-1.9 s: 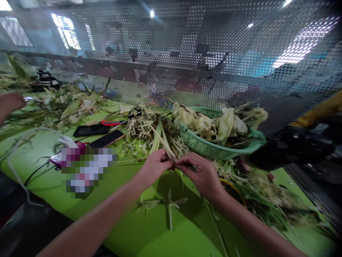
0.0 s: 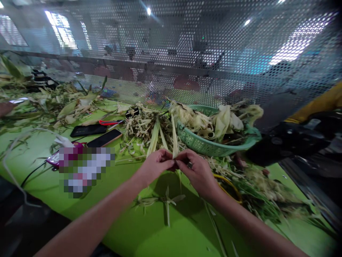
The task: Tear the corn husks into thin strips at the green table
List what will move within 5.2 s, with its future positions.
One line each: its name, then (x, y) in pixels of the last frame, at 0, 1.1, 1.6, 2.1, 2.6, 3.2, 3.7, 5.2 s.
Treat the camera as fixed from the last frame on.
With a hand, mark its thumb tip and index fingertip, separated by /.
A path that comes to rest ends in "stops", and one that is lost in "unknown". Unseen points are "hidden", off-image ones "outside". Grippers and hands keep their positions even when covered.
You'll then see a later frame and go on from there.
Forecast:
pale corn husk strip: (175, 152) (173, 151) (170, 151) (170, 152) (173, 152) (171, 152) (174, 153) (168, 151)
right hand: (178, 161)/(177, 162) (177, 160)/(177, 162) (178, 160)/(175, 159) (178, 161)/(175, 161) (179, 159)/(181, 156) (183, 152)/(184, 157) (182, 153)/(182, 157) (176, 161)/(174, 160)

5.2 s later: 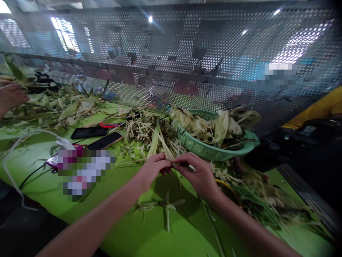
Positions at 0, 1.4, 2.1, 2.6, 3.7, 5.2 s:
pale corn husk strip: (169, 155) (175, 155) (171, 154) (175, 155) (175, 157) (180, 156)

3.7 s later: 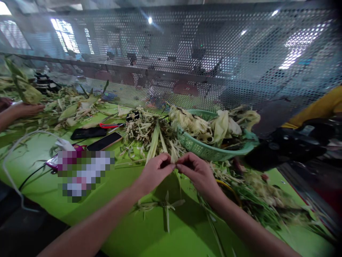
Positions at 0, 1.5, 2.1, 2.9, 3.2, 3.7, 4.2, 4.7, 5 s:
red and yellow handled scissors: (221, 186) (221, 186) (206, 186) (207, 185) (196, 182) (195, 182) (202, 183) (212, 200) (212, 200)
left hand: (177, 165)/(174, 168) (175, 161)/(173, 161) (170, 158)/(168, 159) (169, 156)/(167, 159) (172, 157)/(170, 161) stops
right hand: (178, 164)/(180, 165) (177, 161)/(179, 166) (219, 194)/(213, 188) (207, 200)/(201, 171) (193, 194)/(187, 170) (192, 192)/(184, 175) (198, 189)/(193, 176) (185, 168)/(182, 163) (174, 162)/(174, 163)

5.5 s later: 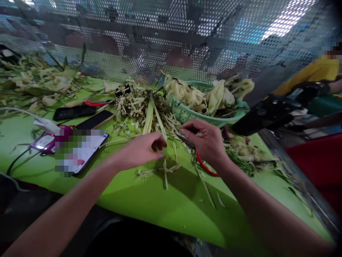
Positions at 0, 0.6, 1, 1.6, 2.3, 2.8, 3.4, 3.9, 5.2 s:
cross-shaped corn husk figure: (165, 169) (161, 143) (173, 137) (174, 134) (174, 138) (173, 137) (172, 135) (173, 134) (166, 132)
left hand: (166, 155)/(166, 147) (164, 146)/(158, 144) (179, 141)/(175, 137) (175, 134)/(168, 130) (177, 138)/(176, 136) (175, 138)/(173, 137) (173, 133)/(171, 135) (174, 137)/(172, 138) (168, 132)/(166, 134)
right hand: (183, 130)/(181, 131) (187, 133)/(186, 134) (182, 136)/(181, 140) (186, 132)/(186, 136) (182, 136)/(182, 140) (180, 138)/(181, 143) (177, 136)/(182, 140) (181, 131)/(180, 134) (171, 133)/(172, 132)

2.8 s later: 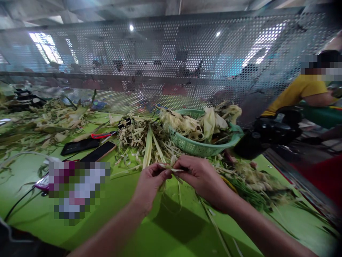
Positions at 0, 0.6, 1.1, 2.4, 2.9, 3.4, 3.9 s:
cross-shaped corn husk figure: (169, 170) (168, 168) (168, 166) (162, 165) (164, 166) (156, 169) (146, 168)
left hand: (172, 171)/(170, 169) (168, 166)/(168, 168) (170, 170)/(169, 171) (164, 164)/(162, 167) (164, 166)/(163, 164) (159, 163)/(156, 162) (150, 159)/(147, 157)
right hand: (176, 171)/(177, 176) (173, 169)/(178, 173) (176, 164)/(175, 167) (167, 166)/(168, 164) (168, 166)/(170, 165) (165, 180)/(163, 182) (234, 177)/(230, 176)

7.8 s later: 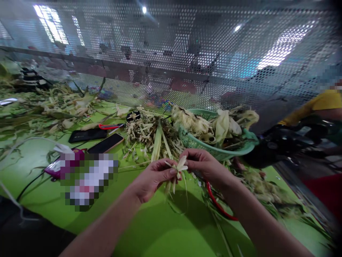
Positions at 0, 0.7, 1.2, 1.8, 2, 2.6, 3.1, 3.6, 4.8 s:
cross-shaped corn husk figure: (178, 168) (175, 169) (170, 161) (179, 168) (170, 160) (176, 163) (168, 161) stops
left hand: (176, 171)/(177, 167) (174, 171)/(175, 171) (168, 157)/(165, 156) (176, 169)/(176, 167) (167, 157)/(165, 157) (173, 166)/(172, 164) (164, 161)/(170, 158) (164, 157)/(167, 151) (169, 164)/(170, 163)
right hand: (182, 161)/(181, 163) (180, 168)/(179, 171) (174, 166)/(173, 169) (180, 160)/(180, 161) (175, 164)/(174, 166) (177, 162)/(179, 164) (171, 162)/(168, 161) (177, 157)/(175, 159) (171, 163)/(173, 166)

